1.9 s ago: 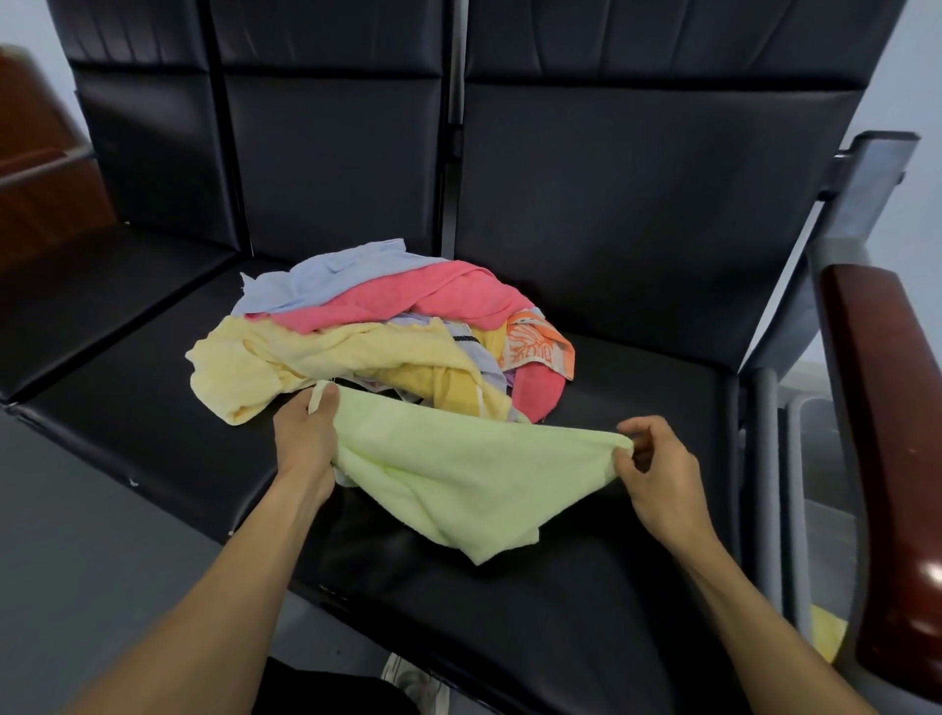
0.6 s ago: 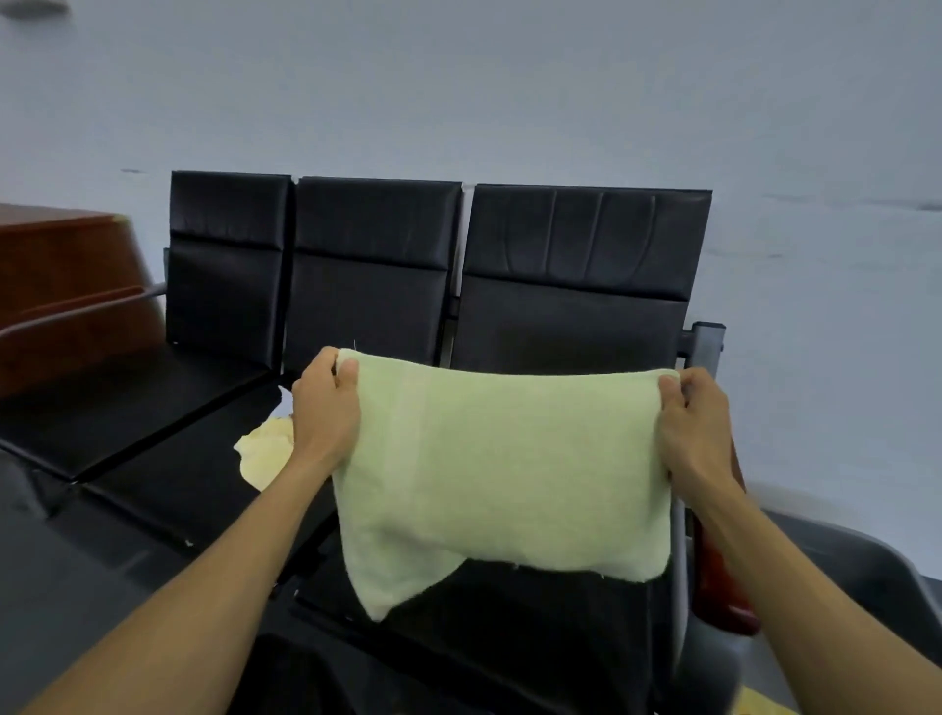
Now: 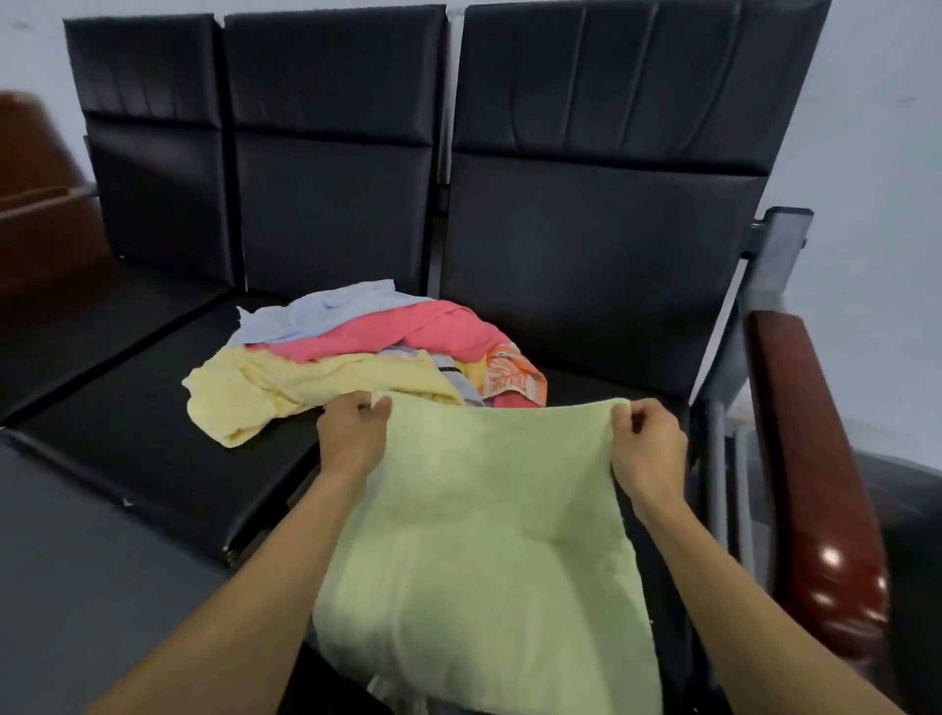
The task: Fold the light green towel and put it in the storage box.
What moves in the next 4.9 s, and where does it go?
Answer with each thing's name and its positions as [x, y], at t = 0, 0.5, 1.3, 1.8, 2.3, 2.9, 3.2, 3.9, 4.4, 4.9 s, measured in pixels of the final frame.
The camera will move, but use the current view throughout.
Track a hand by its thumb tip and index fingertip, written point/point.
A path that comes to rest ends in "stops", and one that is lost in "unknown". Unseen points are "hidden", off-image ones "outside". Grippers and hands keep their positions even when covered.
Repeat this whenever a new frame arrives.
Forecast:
light green towel: [493, 553] [493, 591] [495, 593] [496, 599] [499, 600] [471, 572] [468, 578] [512, 399] [536, 564] [515, 580]
left hand: [382, 399]/[373, 422] [485, 461]/[483, 471] [522, 469]/[490, 478] [503, 487]/[488, 485] [479, 475]/[470, 470] [424, 434]/[418, 436] [432, 426]/[428, 424] [413, 282]/[404, 278] [449, 307]/[441, 336] [483, 421]/[476, 437]
right hand: [628, 401]/[617, 413] [525, 466]/[524, 474] [525, 455]/[501, 485] [516, 488]/[507, 460] [517, 498]/[527, 487] [531, 467]/[536, 466] [539, 465]/[546, 466] [617, 304]/[623, 306] [664, 324]/[673, 335] [591, 445]/[599, 472]

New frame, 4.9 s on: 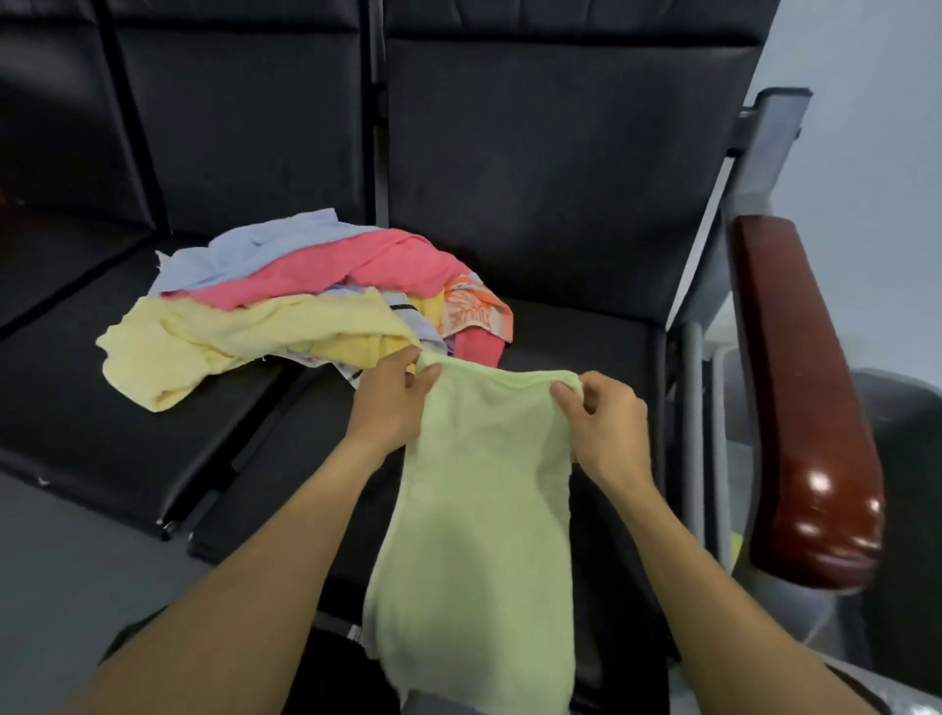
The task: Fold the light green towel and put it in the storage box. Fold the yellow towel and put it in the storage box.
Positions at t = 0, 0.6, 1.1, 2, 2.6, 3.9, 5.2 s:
light green towel: [478, 531] [472, 490] [474, 493] [479, 499] [479, 514] outside [746, 554]
left hand: [435, 361]/[429, 380] [433, 418]/[415, 405] [416, 460]/[438, 420] [471, 467]/[464, 422] [454, 441]/[422, 412] outside [748, 266]/[775, 228]
right hand: [558, 379]/[567, 409] [543, 437]/[552, 421] [536, 495]/[529, 437] [496, 465]/[513, 424] [517, 447]/[539, 415] outside [831, 247]/[815, 216]

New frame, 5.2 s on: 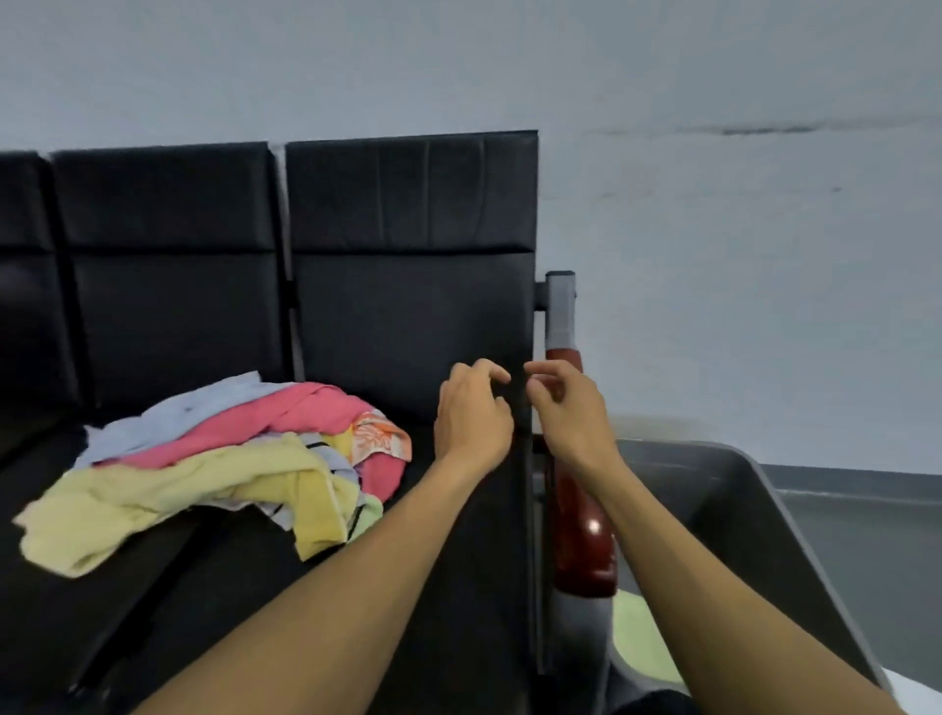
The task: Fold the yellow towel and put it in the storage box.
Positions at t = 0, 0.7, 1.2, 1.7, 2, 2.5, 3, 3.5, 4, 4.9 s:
pale yellow towel: [169, 489] [160, 485] [182, 489] [224, 492] [224, 499] [223, 494] [244, 547] [255, 549] [259, 562] [313, 548]
left hand: [497, 394]/[508, 372] [294, 539]/[285, 520] [340, 536]/[352, 527] [318, 552]/[333, 558] [343, 544]/[335, 527] [365, 513]/[374, 496] [406, 542]/[390, 552] [375, 566]/[375, 570] [368, 546]/[378, 531] [328, 514]/[329, 522]
right hand: [532, 380]/[526, 364] [310, 542]/[312, 531] [370, 522]/[359, 510] [369, 542]/[370, 534] [341, 544]/[328, 546] [368, 519]/[357, 516] [401, 506]/[396, 509] [421, 477]/[401, 501] [411, 549]/[422, 506] [447, 471]/[436, 486]

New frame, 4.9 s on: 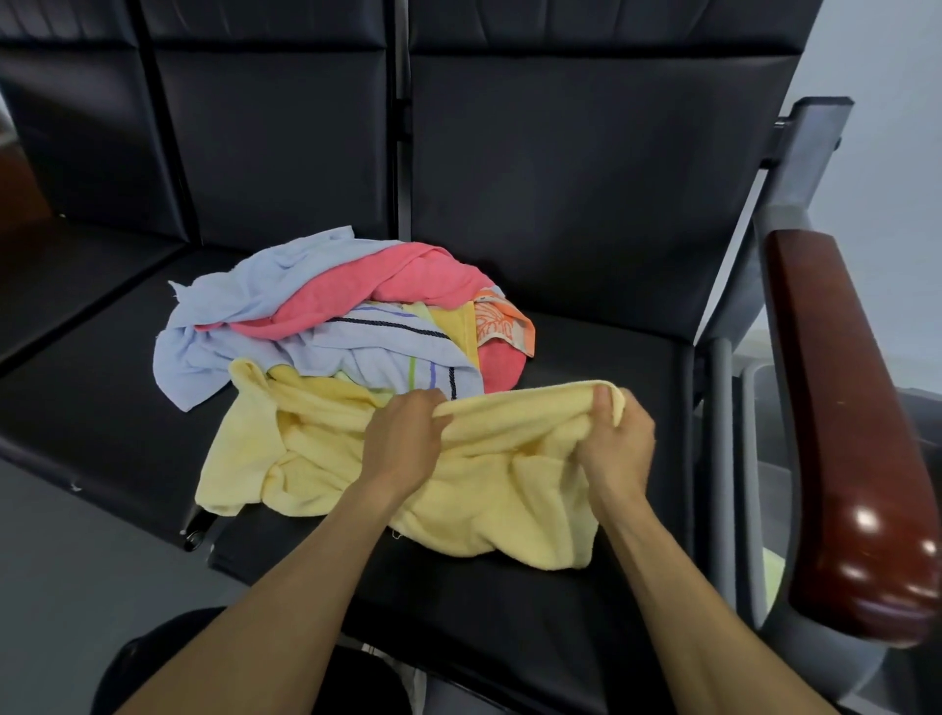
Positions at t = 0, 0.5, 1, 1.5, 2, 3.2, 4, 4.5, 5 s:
pale yellow towel: [442, 472] [441, 506] [482, 484] [479, 470] [480, 494] [477, 487] stops
left hand: [445, 410]/[445, 421] [479, 426]/[493, 431] [447, 404]/[451, 412] [443, 375]/[434, 388] [465, 434]/[511, 383] [485, 394]/[501, 365] [488, 427]/[504, 348] [488, 402]/[484, 387] [484, 404]/[493, 387]
right hand: [607, 387]/[588, 403] [488, 455]/[486, 416] [545, 410]/[548, 406] [540, 401]/[550, 382] [502, 416]/[488, 407] [512, 422]/[509, 386] [490, 405]/[489, 411] [494, 411]/[504, 412] [499, 396]/[504, 409]

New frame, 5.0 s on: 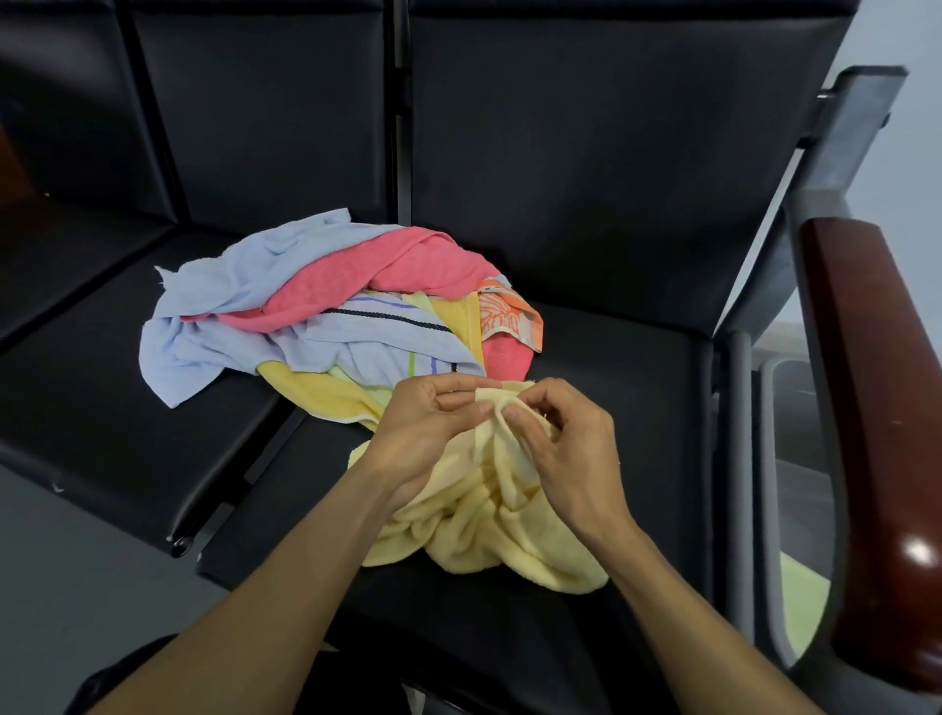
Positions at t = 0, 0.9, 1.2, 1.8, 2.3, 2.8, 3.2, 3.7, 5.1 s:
pale yellow towel: [478, 501] [468, 491] [449, 486] [432, 480] [410, 473] [419, 474] [407, 450] [393, 369] [478, 553]
left hand: [490, 410]/[499, 391] [409, 410]/[419, 411] [342, 420]/[354, 419] [292, 415]/[302, 406] [265, 408]/[273, 400] [267, 397]/[270, 387] [117, 266]/[144, 259] outside [336, 362]/[339, 384]
right hand: [506, 403]/[512, 417] [504, 437]/[536, 464] [509, 463]/[544, 477] [580, 466]/[594, 477] [596, 447]/[609, 444] [618, 420]/[618, 418] [740, 226]/[729, 229] [933, 4]/[886, 37] [642, 366]/[632, 373]

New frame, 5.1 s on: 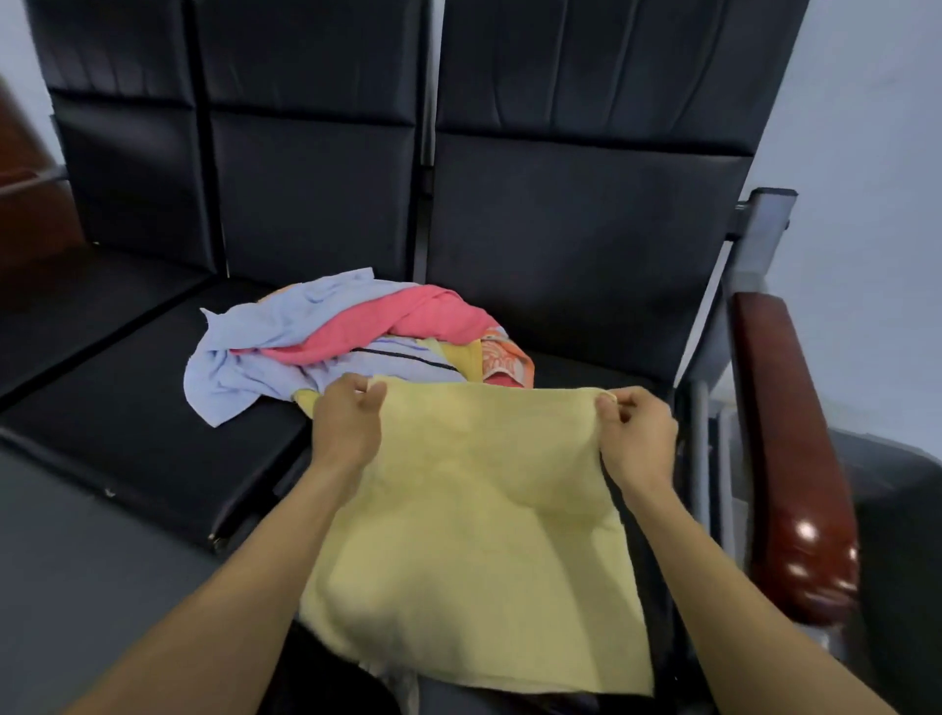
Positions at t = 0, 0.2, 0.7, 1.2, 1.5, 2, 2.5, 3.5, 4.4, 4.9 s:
pale yellow towel: [483, 538] [487, 561] [488, 579] [485, 584] [487, 585] [486, 584] [460, 563] [459, 564] [450, 450] [456, 412]
left hand: [376, 384]/[375, 402] [420, 423]/[417, 435] [479, 444]/[474, 444] [487, 445]/[480, 448] [486, 474]/[482, 460] [478, 478]/[478, 466] [401, 439]/[409, 428] [402, 435]/[409, 424] [361, 293]/[366, 311] [337, 254]/[350, 271]
right hand: [610, 393]/[602, 399] [561, 437]/[553, 446] [499, 462]/[497, 466] [497, 453]/[487, 462] [526, 448]/[507, 459] [503, 478]/[504, 471] [519, 449]/[519, 455] [530, 465]/[523, 461] [558, 310]/[556, 289] [611, 261]/[594, 278]

